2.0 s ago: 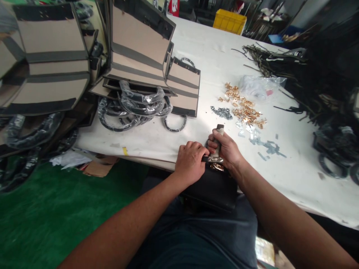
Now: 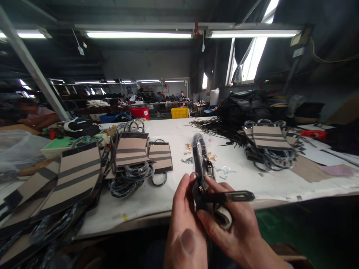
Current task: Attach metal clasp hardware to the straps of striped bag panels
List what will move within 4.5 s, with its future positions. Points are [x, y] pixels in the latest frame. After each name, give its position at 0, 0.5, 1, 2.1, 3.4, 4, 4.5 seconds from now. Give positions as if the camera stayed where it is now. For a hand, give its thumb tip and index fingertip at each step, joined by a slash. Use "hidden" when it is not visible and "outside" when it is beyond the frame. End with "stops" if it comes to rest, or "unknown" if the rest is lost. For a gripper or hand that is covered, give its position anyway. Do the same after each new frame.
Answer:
striped bag panel with metal clasps: [203, 213] [216, 211] [245, 235] [226, 208] [224, 213] [226, 213] [232, 212]
tape-wrapped metal hand tool: [223, 215] hidden hidden [204, 191] [192, 194] [207, 194] hidden
left hand: [190, 233]/[188, 176] [192, 194]/[165, 165] [207, 226]/[208, 207] [200, 208]/[203, 212] [199, 211]/[201, 210] [199, 210]/[203, 214] [198, 213]/[199, 216]
right hand: [201, 214]/[204, 180] [241, 178]/[235, 168] [225, 193]/[221, 197] [208, 177]/[210, 187] [184, 194]/[192, 203] [200, 189]/[206, 200] [206, 196]/[203, 194]

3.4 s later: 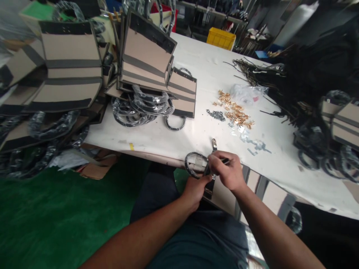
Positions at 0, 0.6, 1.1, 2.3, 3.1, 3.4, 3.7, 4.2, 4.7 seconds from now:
tape-wrapped metal hand tool: [220, 161] [242, 172] hidden [242, 178] hidden hidden hidden hidden hidden
small silver backing plate: hidden hidden hidden hidden hidden hidden hidden [237, 147] [217, 158]
left hand: [213, 175]/[213, 174] [213, 175]/[213, 178] [212, 178]/[208, 177] [210, 165]/[217, 154] [209, 167]/[216, 154] [209, 167]/[216, 154] [207, 168]/[215, 155] [211, 170]/[216, 155] [212, 171]/[217, 155]
right hand: [208, 157]/[214, 170] [237, 162]/[236, 176] [226, 164]/[221, 159] [219, 165]/[218, 162] [254, 150]/[250, 151] [251, 151]/[248, 150] [251, 151]/[249, 150] [241, 151]/[238, 150] [222, 158]/[218, 159]

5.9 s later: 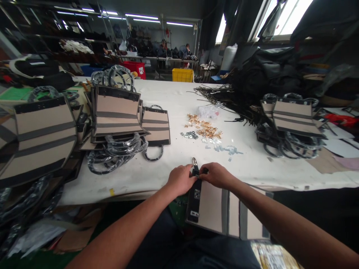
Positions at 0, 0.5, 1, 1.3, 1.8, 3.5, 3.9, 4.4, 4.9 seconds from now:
striped bag panel with metal clasps: [231, 211] [238, 208] [237, 206] [236, 206] [236, 205] [226, 195] [224, 197] [223, 200] [220, 200]
tape-wrapped metal hand tool: hidden hidden hidden hidden hidden [196, 157] [221, 156] [205, 163] [196, 160]
right hand: [202, 177]/[200, 177] [207, 177]/[202, 177] [209, 177]/[204, 177] [208, 177]/[203, 176] [208, 177]/[204, 176] [186, 156]/[192, 163] [214, 145]/[220, 159] [203, 150]/[210, 162] [186, 155]/[192, 165]

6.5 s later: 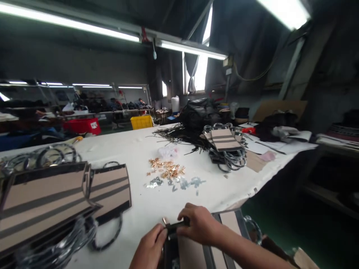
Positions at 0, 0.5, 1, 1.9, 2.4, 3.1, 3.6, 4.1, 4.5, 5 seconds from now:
striped bag panel with metal clasps: [216, 245] [223, 218] [233, 137] [225, 140] stops
striped bag panel with loop handles: [109, 192] [109, 192] [109, 192] [119, 209] [133, 233] outside outside outside outside outside
tape-wrapped metal hand tool: [179, 223] [246, 200] [238, 110] [187, 252] [166, 211] outside hidden hidden hidden hidden
left hand: [166, 227]/[167, 240] [184, 200]/[185, 185] [134, 224]/[132, 214] [136, 242]/[145, 219] outside outside outside [159, 264]/[163, 250] [166, 248]/[166, 234] outside
right hand: [178, 234]/[179, 224] [235, 204]/[231, 205] [233, 107]/[238, 110] [163, 216]/[162, 223] [152, 225]/[151, 205] [202, 256]/[190, 263] outside outside outside outside

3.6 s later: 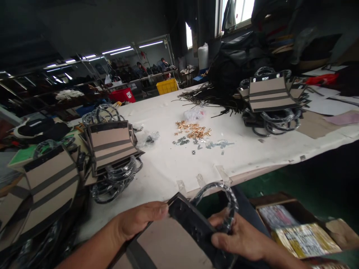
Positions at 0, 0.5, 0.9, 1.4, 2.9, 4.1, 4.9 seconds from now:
striped bag panel with loop handles: [165, 250] [158, 241] [171, 234] [175, 235] [167, 217] [160, 203] [159, 217]
left hand: [165, 209]/[177, 223] [183, 190]/[186, 183] [189, 183]/[189, 175] [157, 195]/[161, 198] [196, 189]/[197, 180] [192, 193]/[194, 181] [194, 194]/[195, 181]
right hand: [214, 234]/[214, 245] [204, 225]/[211, 243] [210, 207]/[212, 220] [210, 208]/[208, 215] [206, 191]/[202, 182] [204, 189]/[196, 178] [222, 155]/[222, 152]

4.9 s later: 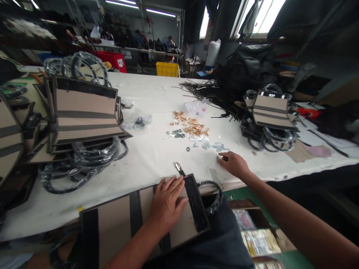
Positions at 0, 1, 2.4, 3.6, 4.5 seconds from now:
small silver backing plate: [220, 157] [227, 173] [188, 182] [187, 179] [190, 183]
left hand: [184, 196]/[187, 181] [184, 196]/[186, 182] [184, 189]/[186, 178] [186, 186]/[189, 181] [187, 184]/[189, 183]
right hand: [219, 158]/[218, 155] [227, 169]/[227, 173] [193, 179]/[193, 182] [191, 181]/[192, 182] [191, 150]/[191, 149]

